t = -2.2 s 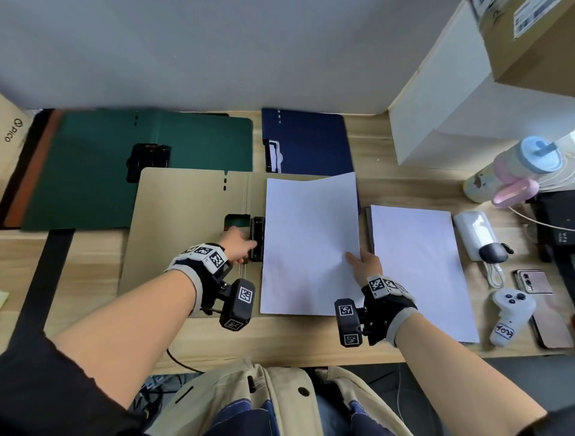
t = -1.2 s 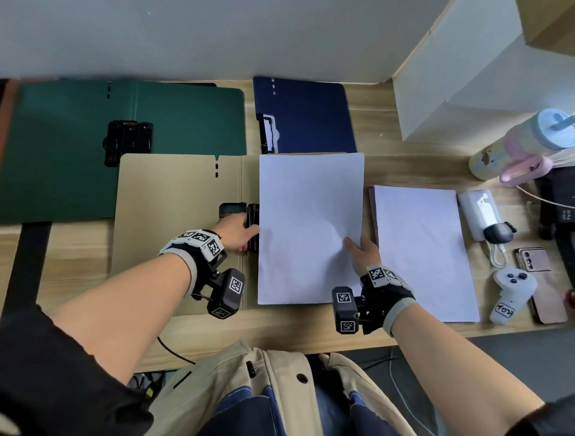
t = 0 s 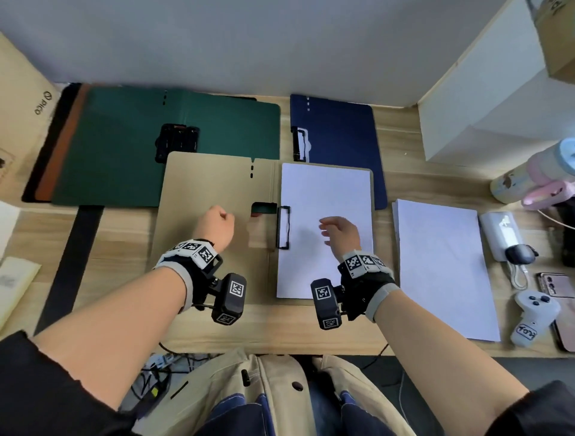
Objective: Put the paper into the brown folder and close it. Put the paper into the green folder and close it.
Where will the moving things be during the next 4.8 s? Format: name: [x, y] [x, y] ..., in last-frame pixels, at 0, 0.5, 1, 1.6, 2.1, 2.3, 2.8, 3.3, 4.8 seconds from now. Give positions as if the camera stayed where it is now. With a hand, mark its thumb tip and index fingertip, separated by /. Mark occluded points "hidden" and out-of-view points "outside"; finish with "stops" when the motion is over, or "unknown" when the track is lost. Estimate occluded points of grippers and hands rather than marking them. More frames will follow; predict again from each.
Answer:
brown folder: [256, 229] [253, 231] [253, 230] [311, 255] [364, 237] [361, 240] [348, 235] [339, 157] [338, 150]
left hand: [226, 213]/[226, 218] [179, 241]/[155, 224] [161, 218]/[143, 218] [330, 189]/[312, 198] [328, 239]/[330, 245] [312, 255]/[308, 261] [295, 262]/[297, 251] [298, 181]/[300, 177] [213, 208]/[221, 206]
right hand: [330, 228]/[319, 222] [252, 247]/[255, 239] [258, 239]/[260, 231] [346, 201]/[324, 202] [423, 256]/[407, 236] [410, 262]/[410, 251] [395, 256]/[396, 249] [392, 210]/[388, 207] [298, 222]/[288, 219]

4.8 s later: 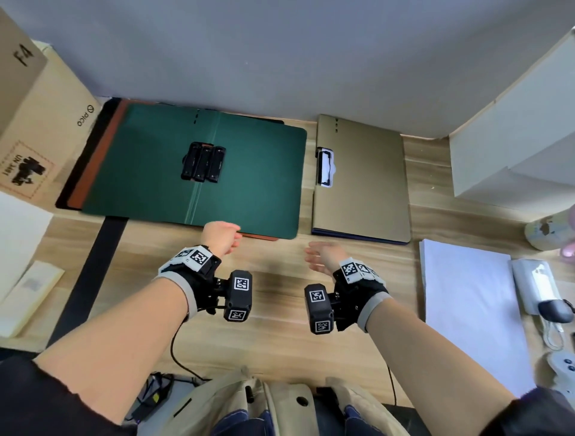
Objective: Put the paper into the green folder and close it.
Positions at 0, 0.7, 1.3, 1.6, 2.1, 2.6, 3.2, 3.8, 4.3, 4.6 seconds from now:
green folder: [199, 168] [201, 169] [217, 197] [215, 234] [210, 266] [205, 262] stops
white paper sheets: [473, 310] [473, 310] [473, 310] [473, 310] [473, 310] [473, 310] [473, 310] [458, 315] [466, 318] [463, 303]
left hand: [233, 230]/[241, 229] [202, 206]/[199, 191] [212, 187]/[205, 181] [229, 237]/[219, 225] [226, 278]/[221, 278] [285, 244]/[283, 234] [427, 308]/[433, 312] [429, 311]/[431, 311] [429, 315]/[440, 318] [415, 298]/[416, 292]
right hand: [317, 252]/[306, 247] [285, 217]/[289, 219] [305, 257]/[301, 245] [314, 273]/[315, 267] [321, 291]/[319, 286] [363, 292]/[358, 285] [522, 350]/[520, 338] [502, 341]/[502, 326] [503, 339]/[508, 326] [501, 317]/[503, 314]

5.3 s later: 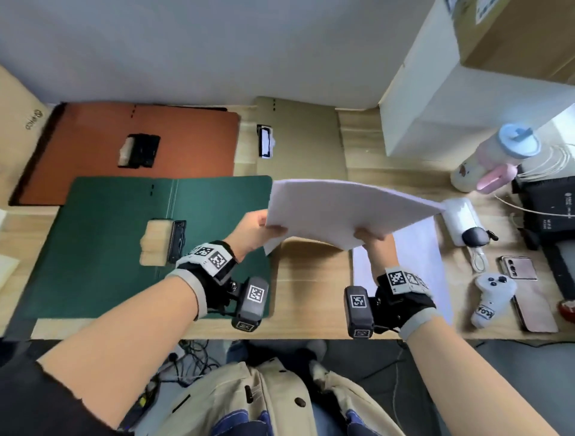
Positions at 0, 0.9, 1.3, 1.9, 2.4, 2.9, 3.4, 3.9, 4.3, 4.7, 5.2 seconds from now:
green folder: [162, 245] [162, 245] [162, 245] [162, 245] [162, 245] [162, 245] [162, 245] [171, 236] [202, 175] [254, 202] [259, 193]
white paper sheets: [341, 211] [332, 206] [253, 225] [228, 245] [227, 243] [215, 241] [217, 242] [216, 228] [261, 169] [308, 198] [312, 207]
left hand: [286, 231]/[288, 221] [299, 219]/[297, 212] [190, 219]/[191, 221] [187, 239]/[171, 248] [180, 237]/[169, 244] [182, 239]/[173, 243] [182, 239]/[172, 239] [173, 209]/[166, 227] [199, 186]/[198, 206] [221, 240]/[226, 278] [219, 227]/[216, 213]
right hand: [355, 235]/[359, 231] [367, 223]/[363, 219] [286, 235]/[287, 230] [260, 247]/[263, 248] [258, 246]/[262, 255] [251, 243]/[244, 248] [259, 240]/[254, 248] [263, 241]/[264, 241] [306, 187]/[305, 196] [353, 215]/[351, 214] [352, 232]/[348, 233]

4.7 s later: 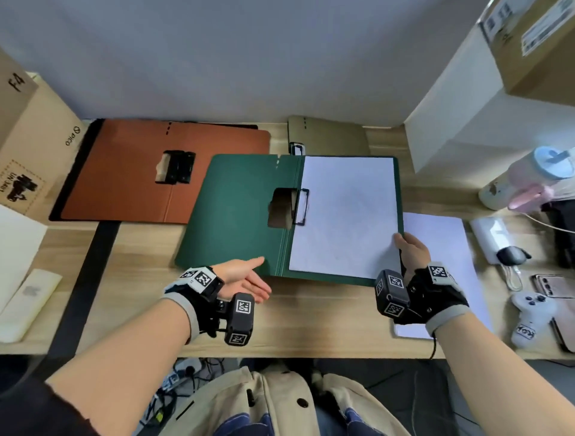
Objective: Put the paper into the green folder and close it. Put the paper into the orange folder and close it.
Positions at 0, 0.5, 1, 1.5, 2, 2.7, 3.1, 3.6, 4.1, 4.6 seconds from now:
green folder: [289, 218] [296, 210] [340, 210] [349, 226] [341, 174] [333, 164] stops
orange folder: [157, 171] [157, 171] [157, 171] [157, 171] [157, 171] [157, 171] [157, 171] [157, 171] [145, 155] [160, 168]
white paper sheets: [346, 216] [349, 225] [369, 230] hidden hidden hidden hidden hidden hidden hidden
left hand: [266, 258]/[271, 296] [265, 245]/[260, 231] [299, 257]/[295, 231] [293, 252]/[298, 247] [303, 208]/[303, 201] [306, 203]/[296, 197] [270, 212]/[264, 218] [185, 227]/[190, 225] [178, 214]/[182, 218] [153, 171]/[165, 173]
right hand: [394, 234]/[390, 232] [392, 251]/[385, 251] [408, 240]/[381, 243] [394, 260]/[389, 240] [390, 225]/[386, 213] [378, 200]/[385, 194] [370, 199]/[363, 193] [275, 222]/[271, 224] [260, 203]/[265, 207] [269, 201]/[274, 200]

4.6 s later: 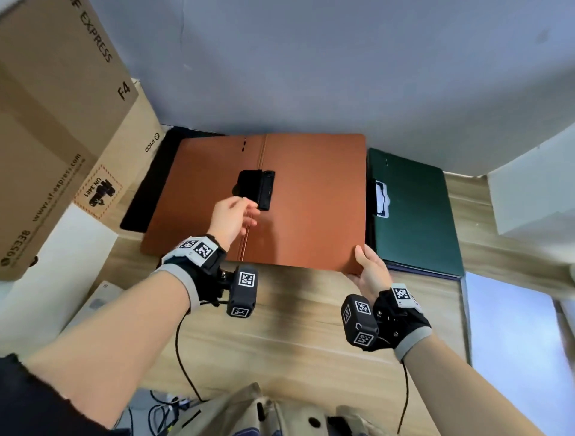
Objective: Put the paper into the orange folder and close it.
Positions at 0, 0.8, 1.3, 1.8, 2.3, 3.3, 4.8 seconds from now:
orange folder: [256, 202] [283, 288] [282, 292] [273, 290] stops
white paper sheets: [517, 351] [517, 351] [517, 351] [517, 351] [517, 351] [510, 355] outside
left hand: [245, 202]/[258, 206] [297, 301]/[287, 285] [314, 288]/[321, 282] [450, 325]/[459, 328] [490, 356]/[494, 349] [486, 363]/[497, 366] [532, 331]/[520, 315]
right hand: [354, 249]/[353, 245] [404, 330]/[399, 316] [418, 330]/[415, 319] [510, 376]/[507, 363] [567, 386]/[566, 377] [570, 384]/[562, 378] outside

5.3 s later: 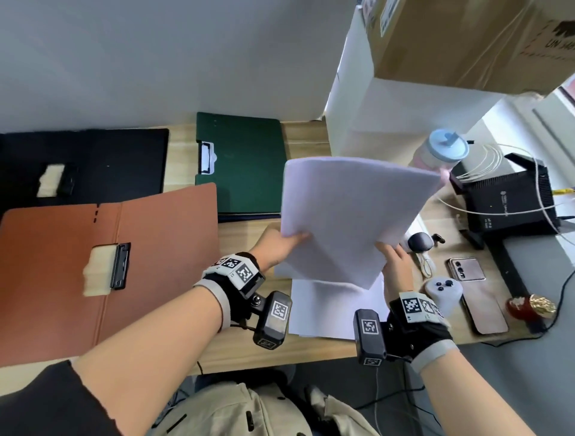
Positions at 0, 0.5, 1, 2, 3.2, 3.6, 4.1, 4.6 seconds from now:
orange folder: [106, 270] [106, 270] [106, 270] [106, 270] [106, 270] [115, 271] [142, 215] [172, 223]
white paper sheets: [350, 218] [229, 204] [180, 260] [181, 260] [161, 261] [164, 263] [193, 204] [225, 226]
left hand: [308, 232]/[306, 226] [191, 209]/[195, 205] [115, 266]/[115, 269] [119, 262]/[101, 276] [124, 263]/[106, 275] [121, 255]/[115, 268] [108, 250]/[93, 286] [132, 278]/[133, 274]
right hand: [377, 242]/[374, 236] [271, 214]/[263, 210] [214, 250]/[222, 251] [210, 262]/[224, 260] [194, 256]/[198, 252] [205, 289]/[217, 290] [237, 233]/[251, 228] [264, 258]/[273, 257]

